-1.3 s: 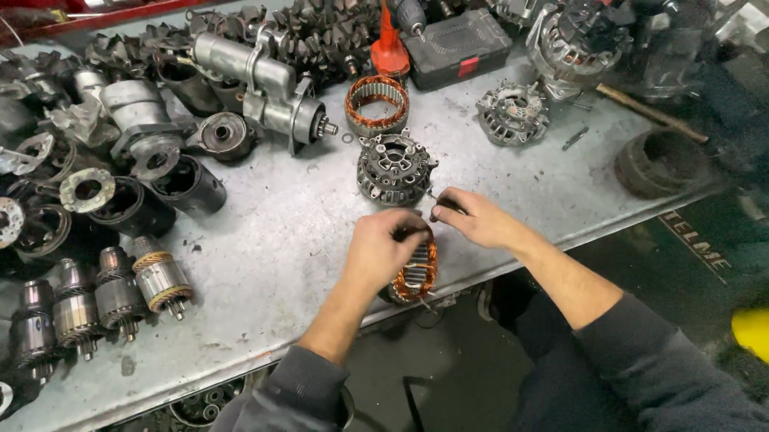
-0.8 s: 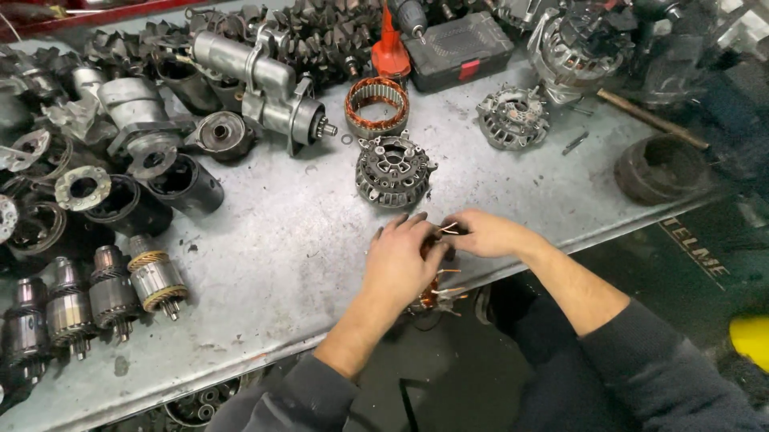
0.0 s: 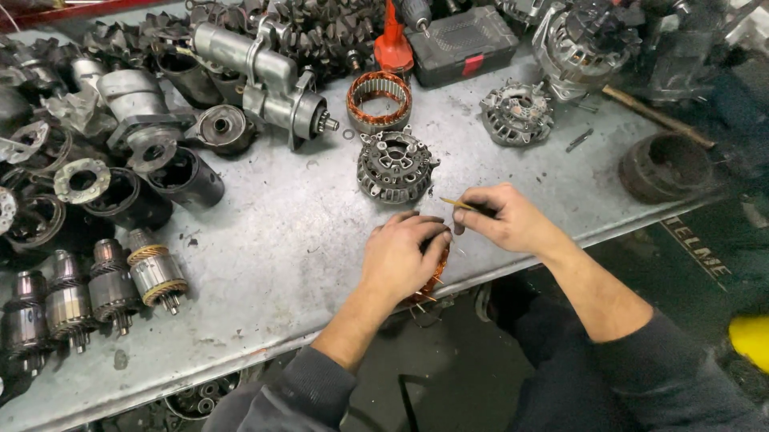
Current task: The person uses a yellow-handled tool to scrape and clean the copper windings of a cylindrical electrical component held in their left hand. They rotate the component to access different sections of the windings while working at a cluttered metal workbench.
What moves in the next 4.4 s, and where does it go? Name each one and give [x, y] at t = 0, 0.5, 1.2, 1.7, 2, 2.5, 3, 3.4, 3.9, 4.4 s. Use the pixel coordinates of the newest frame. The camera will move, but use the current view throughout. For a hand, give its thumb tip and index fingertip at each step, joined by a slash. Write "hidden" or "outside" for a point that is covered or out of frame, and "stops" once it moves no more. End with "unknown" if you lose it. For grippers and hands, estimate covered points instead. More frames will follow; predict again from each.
yellow-handled scraping tool: [469, 208] [450, 211] [431, 220] [431, 222] [432, 219] [433, 223] [435, 221] [457, 192] [454, 187] [442, 204]
left hand: [449, 238]/[443, 234] [425, 220]/[425, 215] [418, 224]/[418, 215] [421, 230]/[420, 219] [419, 228]/[419, 217] [420, 231]/[420, 218] [421, 232]/[422, 220] [422, 233]/[422, 223] [424, 233]/[425, 223] [418, 236]/[419, 225]
right hand: [459, 219]/[459, 222] [450, 218]/[463, 214] [436, 224]/[457, 222] [432, 228]/[456, 224] [438, 224]/[459, 218] [435, 225]/[460, 221] [441, 228]/[462, 221] [456, 197]/[480, 200] [457, 195]/[479, 200] [444, 210]/[469, 212]

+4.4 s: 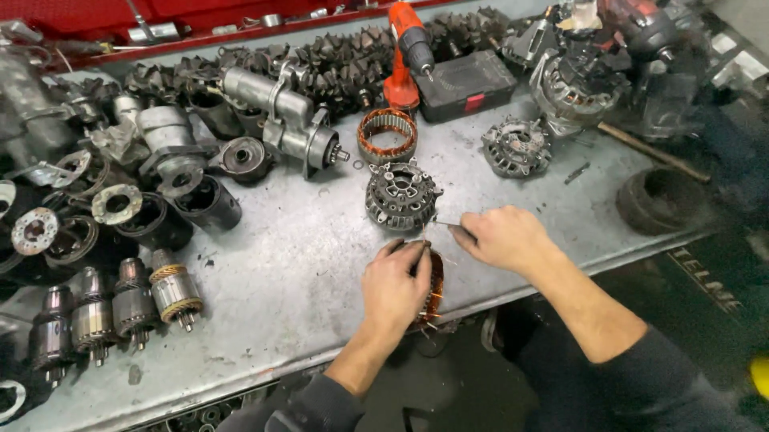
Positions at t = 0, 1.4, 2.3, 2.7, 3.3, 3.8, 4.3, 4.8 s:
copper-wound stator ring: [430, 288] [430, 281] [423, 278] [427, 279] [428, 283] [438, 301] stops
left hand: [428, 256]/[429, 245] [430, 237]/[424, 218] [421, 231]/[420, 220] [420, 234]/[419, 227] [426, 240]/[425, 234] [440, 247]/[437, 239] [441, 241]/[439, 235] [445, 241]/[442, 234]
right hand: [453, 232]/[477, 234] [464, 227]/[457, 239] [447, 227]/[460, 233] [446, 219]/[467, 221] [446, 220]/[470, 221] [458, 238]/[482, 236] stops

